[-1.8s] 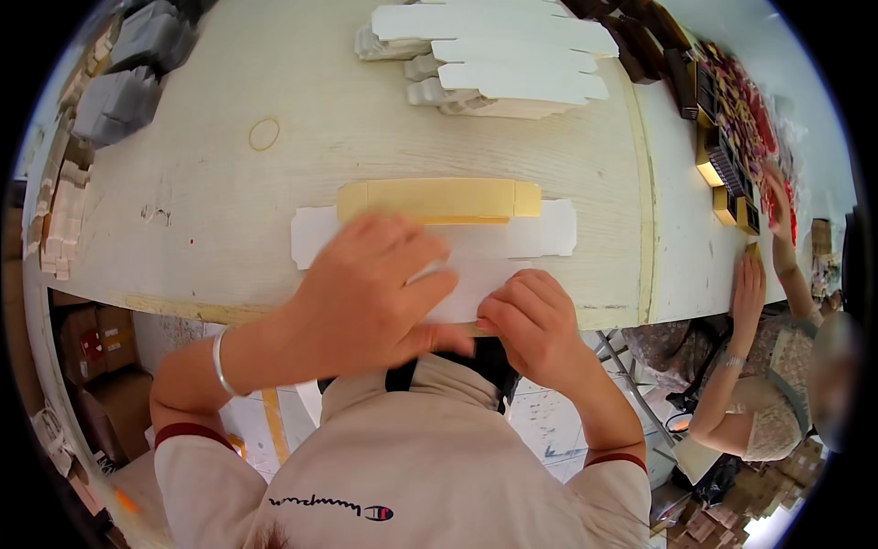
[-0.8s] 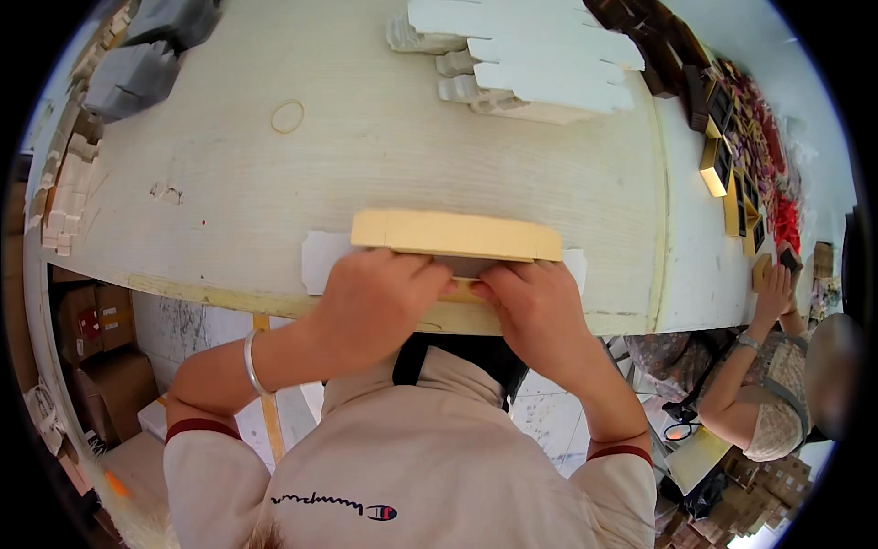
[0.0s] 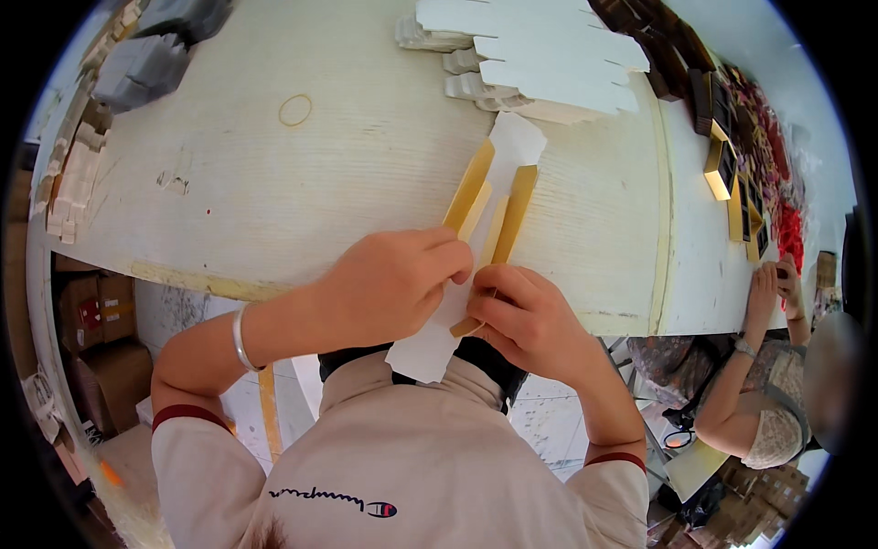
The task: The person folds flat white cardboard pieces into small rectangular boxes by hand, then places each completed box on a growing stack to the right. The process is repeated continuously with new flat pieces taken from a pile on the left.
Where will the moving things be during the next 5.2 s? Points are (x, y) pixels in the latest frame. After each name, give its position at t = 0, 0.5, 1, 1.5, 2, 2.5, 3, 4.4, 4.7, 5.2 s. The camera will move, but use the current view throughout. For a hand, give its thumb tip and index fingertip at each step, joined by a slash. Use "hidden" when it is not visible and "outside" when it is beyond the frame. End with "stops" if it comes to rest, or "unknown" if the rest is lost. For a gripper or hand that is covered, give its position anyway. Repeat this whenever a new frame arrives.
gold and white cardboard box blank: (480, 240) (486, 236) (482, 238) (487, 236) (484, 231) (484, 229) (492, 252) (506, 205) (507, 201) (510, 209)
left hand: (427, 283)/(449, 278) (455, 312)/(459, 299) (445, 320)/(452, 313) (446, 325)/(446, 305) (449, 316)/(444, 307) (426, 313)/(434, 312) (405, 292)/(425, 279) (447, 262)/(449, 254) (468, 188)/(483, 121) (491, 185)/(516, 126)
right hand: (470, 328)/(475, 318) (471, 324)/(485, 309) (486, 334)/(473, 318) (478, 326)/(482, 313) (473, 323)/(476, 299) (483, 332)/(481, 328) (473, 316)/(463, 291) (502, 293)/(504, 263) (564, 216)/(584, 167) (539, 176)/(553, 173)

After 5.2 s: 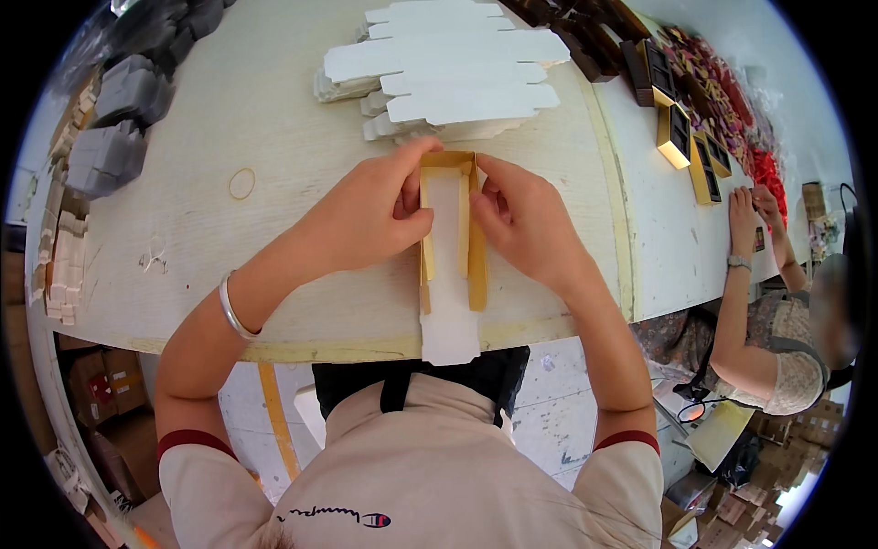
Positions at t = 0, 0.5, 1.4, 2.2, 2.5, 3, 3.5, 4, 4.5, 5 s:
gold and white cardboard box blank: (450, 236) (439, 243) (437, 243) (441, 245) (435, 247) (440, 243) (443, 240) (426, 232) (417, 223) (414, 229)
left hand: (426, 218)/(441, 154) (392, 298)/(436, 267) (442, 312)/(448, 304) (425, 320)/(443, 302) (423, 320)/(443, 303) (427, 315)/(440, 306) (426, 319)/(432, 310) (411, 315)/(429, 300) (412, 304)/(426, 293) (412, 316)/(419, 301)
right hand: (473, 197)/(488, 190) (496, 295)/(457, 261) (460, 316)/(474, 301) (489, 192)/(491, 142) (438, 178)/(452, 180) (499, 336)/(480, 321) (466, 375)/(453, 331) (474, 343)/(450, 312) (478, 324)/(454, 292) (446, 312)/(448, 293)

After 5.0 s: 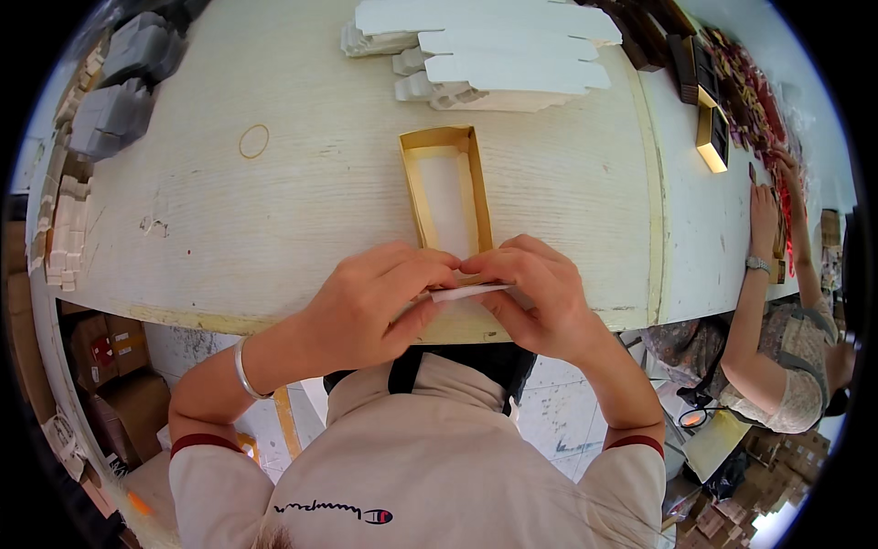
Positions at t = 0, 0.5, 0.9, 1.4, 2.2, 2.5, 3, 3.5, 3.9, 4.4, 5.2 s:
gold and white cardboard box blank: (447, 200) (447, 197) (446, 200) (442, 200) (408, 247) (411, 247) (424, 264) (434, 280) (419, 287) (446, 301) (693, 128)
left hand: (436, 295)/(447, 280) (441, 284)/(442, 254) (427, 294)/(430, 288) (423, 288)/(426, 280) (368, 214)/(409, 148) (363, 256)/(412, 165) (382, 276)/(423, 184) (403, 246)/(414, 207) (394, 204)/(405, 190) (389, 209)/(441, 170) (481, 110)/(495, 47)
right hand: (473, 294)/(479, 274) (479, 291)/(478, 266) (479, 292)/(472, 282) (471, 285)/(459, 277) (472, 260)/(468, 205) (456, 229)/(425, 183) (430, 196)/(432, 198) (426, 214)/(435, 207) (447, 258)/(436, 185) (462, 287)/(479, 177) (697, 124)/(712, 111)

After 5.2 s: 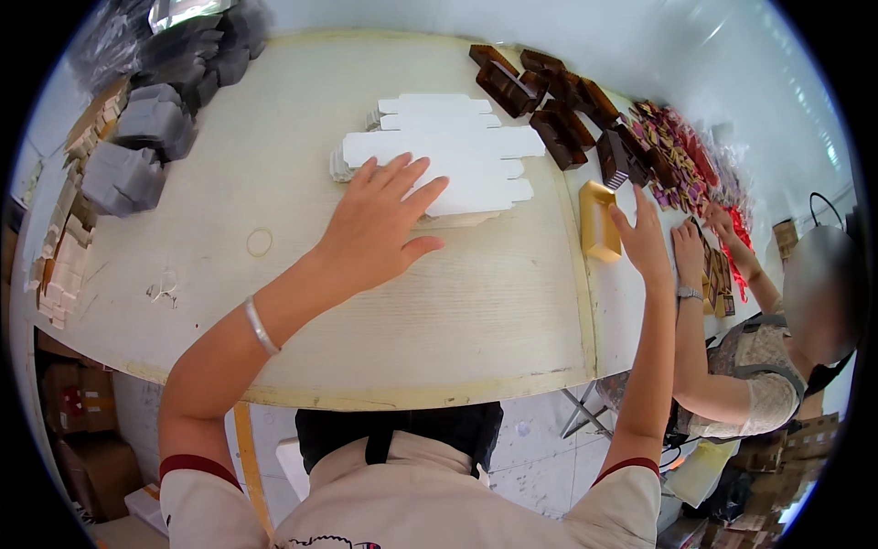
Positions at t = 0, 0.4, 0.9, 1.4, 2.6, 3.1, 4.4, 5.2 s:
gold and white cardboard box blank: (446, 145) (447, 135) (442, 156) (488, 163) (425, 315) (423, 313) (425, 362) (406, 353)
left hand: (433, 227)/(442, 177) (419, 180)/(427, 166) (413, 221)/(417, 194) (409, 243)/(433, 227) (404, 392)/(400, 388) (406, 375)/(409, 359) (389, 375)/(389, 360) (395, 412)/(394, 390)
right hand: (615, 203)/(630, 187) (507, 194)/(507, 164) (503, 215)/(505, 210) (558, 256)/(553, 241) (454, 395)/(464, 387) (447, 395)/(443, 373) (451, 417)/(451, 372) (430, 404)/(432, 377)

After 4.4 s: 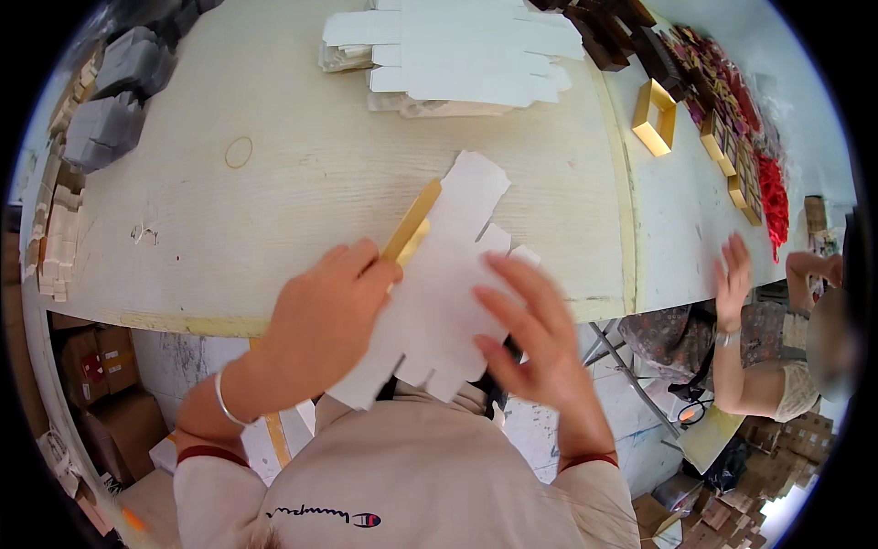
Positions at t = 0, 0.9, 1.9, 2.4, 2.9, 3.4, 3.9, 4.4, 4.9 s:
gold and white cardboard box blank: (439, 281) (415, 270) (437, 262) (429, 257) (435, 255) (462, 262) (460, 247) (471, 243) (467, 247)
left hand: (394, 298)/(394, 280) (401, 342)/(400, 316) (399, 214)/(420, 176) (394, 247)/(426, 206) (397, 304)/(424, 276) (408, 331)/(420, 325) (452, 326)/(464, 315) stops
right hand: (467, 351)/(470, 297) (444, 334)/(446, 301) (500, 312)/(469, 294) (464, 300)/(446, 283) (428, 342)/(445, 321) (463, 354)/(475, 335) (476, 327)/(499, 312) (462, 335)/(476, 311) (493, 353)/(483, 328)

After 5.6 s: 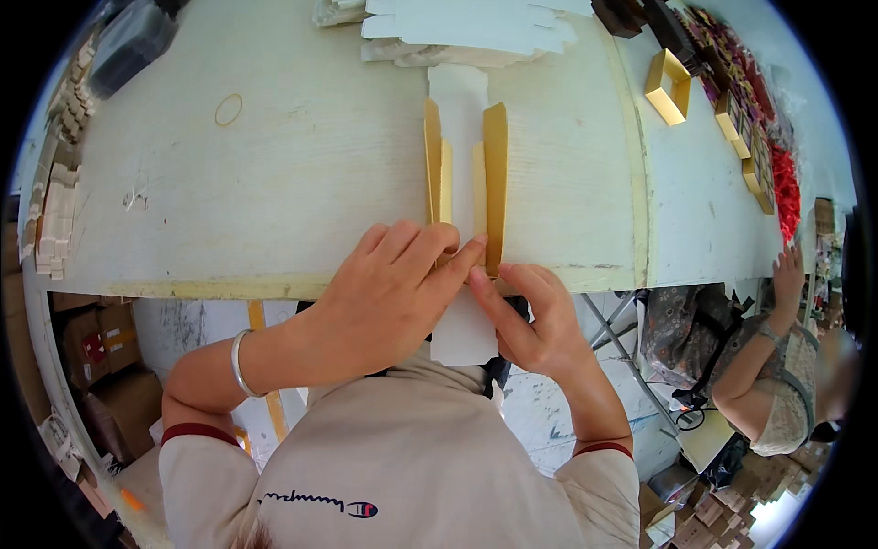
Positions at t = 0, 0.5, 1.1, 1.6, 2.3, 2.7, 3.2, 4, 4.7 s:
gold and white cardboard box blank: (462, 203) (469, 199) (465, 186) (468, 194) (469, 203) (466, 201) (483, 214) (424, 196) (403, 165)
left hand: (437, 284)/(470, 247) (439, 302)/(453, 276) (449, 284)/(455, 252) (435, 288)/(433, 284) (454, 301)/(439, 283) (436, 300)/(429, 286) (415, 311)/(404, 282) (393, 288)/(401, 253) (383, 238)/(382, 228)
right hand: (492, 297)/(478, 274) (468, 297)/(473, 276) (474, 281)/(481, 255) (470, 291)/(474, 276) (484, 304)/(471, 276) (468, 308)/(455, 284) (442, 327)/(443, 288) (499, 282)/(470, 247) (433, 232)/(454, 220)

